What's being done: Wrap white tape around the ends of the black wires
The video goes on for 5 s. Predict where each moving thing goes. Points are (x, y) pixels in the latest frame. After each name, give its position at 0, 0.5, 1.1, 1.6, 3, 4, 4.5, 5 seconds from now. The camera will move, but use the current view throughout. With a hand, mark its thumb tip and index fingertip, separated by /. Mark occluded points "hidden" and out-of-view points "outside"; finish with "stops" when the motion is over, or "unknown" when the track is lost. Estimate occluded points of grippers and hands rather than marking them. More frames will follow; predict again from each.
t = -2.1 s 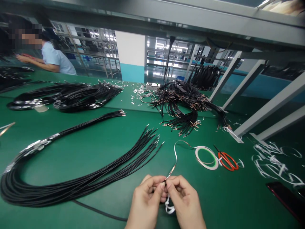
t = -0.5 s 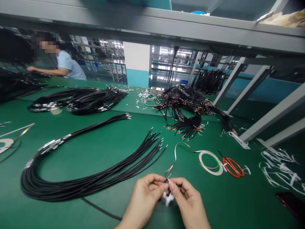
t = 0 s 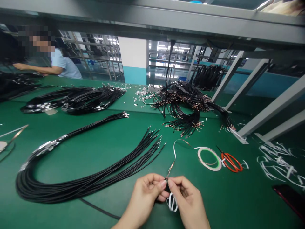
single black wire: (104, 212) (104, 211) (103, 210) (101, 213) (96, 221) (101, 212) (98, 210) (97, 212)
left hand: (169, 181)/(166, 183) (169, 181)/(168, 192) (171, 183)/(165, 183) (168, 179)/(166, 176) (168, 184)/(164, 180) (168, 180)/(166, 189) (167, 181)/(167, 195) (168, 180)/(168, 192)
right hand: (170, 183)/(167, 184) (170, 182)/(168, 188) (170, 182)/(167, 184) (169, 183)/(164, 181) (168, 186)/(166, 183) (170, 182)/(167, 185) (170, 182)/(167, 188) (173, 177)/(170, 184)

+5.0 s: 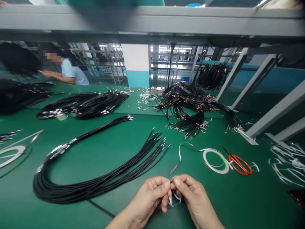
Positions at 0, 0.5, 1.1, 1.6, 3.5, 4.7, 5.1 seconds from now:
single black wire: (105, 211) (104, 215) (99, 223) outside (133, 199) (117, 202) (119, 207)
white tape strip: (173, 173) (181, 170) (183, 169) (194, 175) (190, 159) (180, 161) (186, 161)
left hand: (172, 181)/(173, 193) (174, 186)/(171, 190) (173, 189)/(173, 193) outside (183, 203)/(183, 196) (168, 188)/(168, 177) (170, 181)/(167, 185)
right hand: (177, 178)/(175, 185) (182, 174)/(182, 168) (181, 179)/(185, 165) (191, 178)/(200, 158) (191, 168)/(192, 155) (175, 170)/(176, 154) (182, 169)/(184, 155)

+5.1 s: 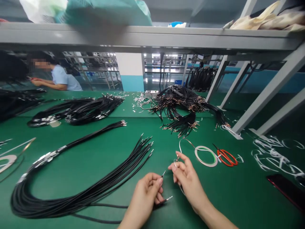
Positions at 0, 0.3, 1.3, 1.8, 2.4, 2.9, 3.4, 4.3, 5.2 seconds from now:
white tape strip: (177, 158) (173, 162) hidden hidden (175, 164) (169, 172) (168, 173) (168, 170) (170, 169)
right hand: (174, 165)/(176, 154) (168, 169)/(172, 156) unknown

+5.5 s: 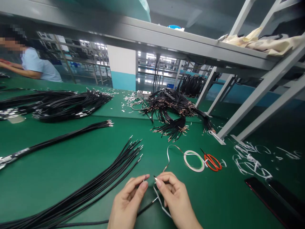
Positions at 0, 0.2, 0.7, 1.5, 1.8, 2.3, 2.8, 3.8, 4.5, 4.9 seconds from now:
single black wire: (100, 223) (102, 220) (95, 226) (99, 225) (100, 225) (100, 225) (97, 226) (91, 227) (87, 228) outside
white tape strip: (162, 173) (163, 173) (161, 179) stops
right hand: (158, 182)/(156, 185) (158, 181)/(156, 185) (156, 187)/(154, 190) (155, 186)/(154, 193) (155, 185)/(155, 193) (155, 184)/(155, 192) (154, 187)/(152, 193) (155, 188)/(152, 190) (155, 188)/(152, 190) (155, 190)/(152, 192)

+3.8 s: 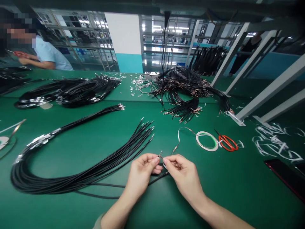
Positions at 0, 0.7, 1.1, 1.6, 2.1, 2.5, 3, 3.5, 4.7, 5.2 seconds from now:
single black wire: hidden hidden hidden hidden hidden (67, 154) (112, 120) (102, 101) hidden hidden
white tape strip: (172, 155) (170, 154) (171, 154) (170, 151) (173, 154) (169, 148) (166, 155) (159, 141) (173, 147) (172, 145)
left hand: (161, 158)/(159, 159) (160, 158)/(160, 162) (160, 156)/(160, 160) (158, 154)/(158, 157) (160, 153)/(160, 154) (151, 150)/(154, 155) (146, 149)/(147, 147) (150, 145)/(151, 144) (154, 153)/(152, 152) (154, 154)/(153, 153)
right hand: (166, 161)/(163, 163) (166, 161)/(163, 163) (166, 163)/(163, 165) (165, 159)/(161, 157) (166, 160)/(164, 155) (167, 158)/(165, 151) (190, 141)/(185, 147) (154, 147)/(151, 149) (157, 157)/(156, 161) (158, 154)/(157, 159)

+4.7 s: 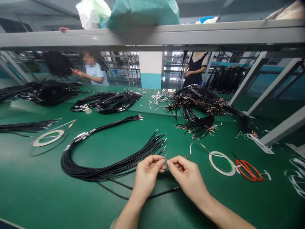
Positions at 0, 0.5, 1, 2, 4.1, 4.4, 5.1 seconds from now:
white tape strip: (183, 158) (183, 156) (184, 157) (181, 157) (193, 136) (219, 136) (224, 161)
left hand: (166, 160)/(164, 159) (166, 160)/(165, 160) (166, 160)/(166, 164) (167, 162)/(166, 170) unknown
right hand: (169, 164)/(167, 168) (170, 162)/(168, 166) (170, 162)/(166, 165) (169, 159)/(166, 161) (194, 144)/(189, 137) (234, 148)/(214, 136) (253, 152)/(242, 144)

